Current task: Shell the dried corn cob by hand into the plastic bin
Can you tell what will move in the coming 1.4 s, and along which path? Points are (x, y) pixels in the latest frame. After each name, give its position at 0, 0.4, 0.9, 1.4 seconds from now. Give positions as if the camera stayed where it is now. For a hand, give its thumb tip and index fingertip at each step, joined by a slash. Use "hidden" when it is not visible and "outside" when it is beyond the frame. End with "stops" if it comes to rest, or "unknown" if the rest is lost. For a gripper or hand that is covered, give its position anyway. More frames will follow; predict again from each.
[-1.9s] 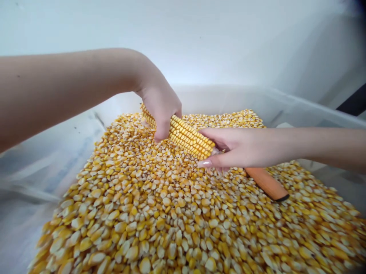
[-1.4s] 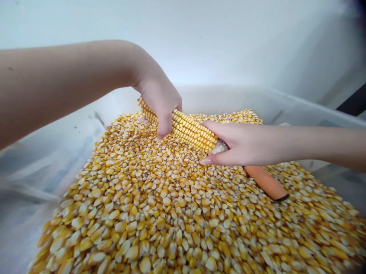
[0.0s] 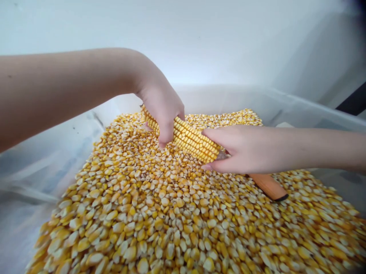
dried yellow corn cob: (183, 135) (184, 132) (193, 128) (197, 128)
left hand: (168, 145)/(166, 140) (167, 144)/(162, 138) (169, 130)/(178, 124) (175, 125)/(179, 122)
right hand: (210, 166)/(214, 156) (206, 161)/(206, 152) (205, 131)/(204, 146) (199, 142)/(205, 144)

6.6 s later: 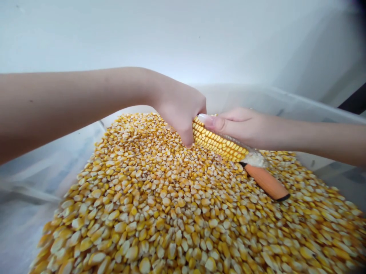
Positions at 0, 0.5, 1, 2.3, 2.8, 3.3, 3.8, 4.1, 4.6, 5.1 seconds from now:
dried yellow corn cob: (213, 140) (213, 139) (209, 141) (200, 133) (197, 130) (195, 127) (194, 130) (191, 132) (189, 130) (190, 134)
left hand: (194, 145)/(187, 130) (196, 146)/(189, 129) (189, 147)/(190, 132) (182, 136)/(184, 129) (180, 134)/(183, 129) (180, 136)/(181, 127) (174, 138)/(181, 134) (169, 137)/(177, 134) (170, 138)/(171, 136) (175, 145)/(163, 139)

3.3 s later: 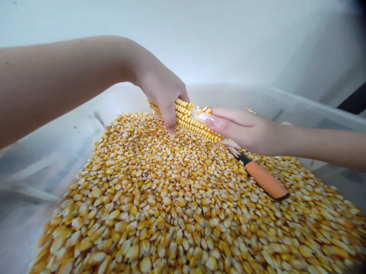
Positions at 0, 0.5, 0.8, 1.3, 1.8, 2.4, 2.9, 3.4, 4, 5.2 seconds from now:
dried yellow corn cob: (191, 122) (190, 126) (186, 127) (185, 125) (185, 129) (182, 137) (185, 136) (189, 138) (194, 138) (197, 132)
left hand: (175, 132)/(178, 123) (169, 134)/(178, 130) (163, 133)/(173, 130) (165, 134)/(167, 133) (169, 141)/(157, 135) (159, 141)/(164, 136) (168, 137)/(167, 135) (165, 144)/(163, 139) (179, 141)/(174, 137) (178, 146)/(178, 136)
right hand: (207, 122)/(211, 136) (204, 112)/(197, 134) (202, 129)/(197, 138) (196, 140)/(195, 135) (198, 132)/(201, 141) (198, 150)/(195, 148) (193, 149)/(201, 148) (195, 144)/(200, 146) (191, 135)/(196, 143) (197, 146)/(199, 136)

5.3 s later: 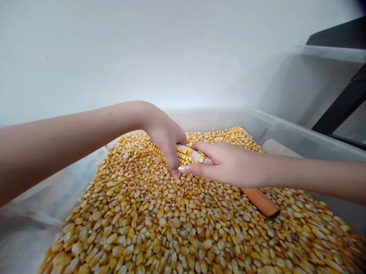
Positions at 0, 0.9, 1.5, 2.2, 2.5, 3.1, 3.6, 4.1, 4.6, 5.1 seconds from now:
dried yellow corn cob: (189, 158) (203, 160) (200, 160) (203, 162) (204, 163) (205, 167) (211, 168) (209, 170) (210, 171) (202, 174)
left hand: (173, 171)/(176, 161) (182, 168)/(198, 152) (178, 163)/(179, 158) (181, 164)/(183, 156) (182, 168)/(184, 156) (181, 170)/(186, 155) (187, 169)/(193, 154) (188, 170)/(192, 152) (188, 171)/(185, 155) (180, 175)/(184, 156)
right hand: (188, 170)/(195, 164) (194, 169)/(187, 149) (190, 164)/(205, 168) (192, 152)/(190, 160) (193, 155)/(195, 165) (195, 154)/(185, 159) (193, 153)/(183, 153) (193, 152)/(179, 154) (198, 143)/(194, 164) (191, 157)/(197, 168)

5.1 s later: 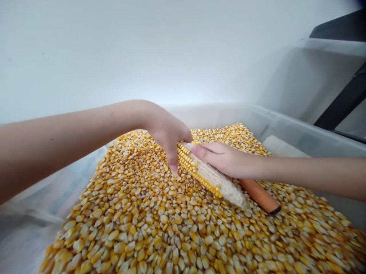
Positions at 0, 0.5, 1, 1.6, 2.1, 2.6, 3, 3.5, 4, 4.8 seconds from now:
dried yellow corn cob: (202, 170) (207, 162) (202, 160) (203, 157) (207, 156) (208, 152) (209, 147) (209, 142) (210, 137) (215, 133)
left hand: (180, 172)/(185, 154) (198, 166)/(190, 159) (203, 153)/(188, 153) (200, 151)/(190, 150) (205, 155)/(190, 156) (213, 155)/(187, 153) (209, 148)/(194, 150) (212, 137)/(197, 141) (209, 131)/(195, 137) (211, 125)/(202, 136)
right hand: (191, 154)/(198, 165) (211, 190)/(198, 170) (201, 179)/(199, 164) (208, 175)/(202, 161) (214, 174)/(206, 159) (215, 166)/(205, 154) (217, 161)/(204, 150) (215, 154)/(204, 142) (215, 151)/(206, 141) (220, 148)/(208, 136)

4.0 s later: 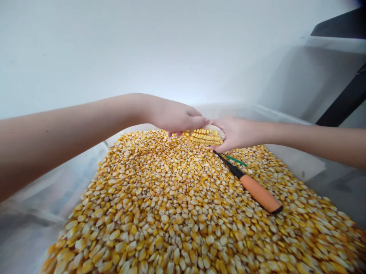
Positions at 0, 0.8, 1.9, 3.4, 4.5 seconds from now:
right hand: (215, 149)/(206, 140) (221, 147)/(208, 134) (219, 146)/(204, 133) (213, 148)/(203, 138) (214, 149)/(206, 138)

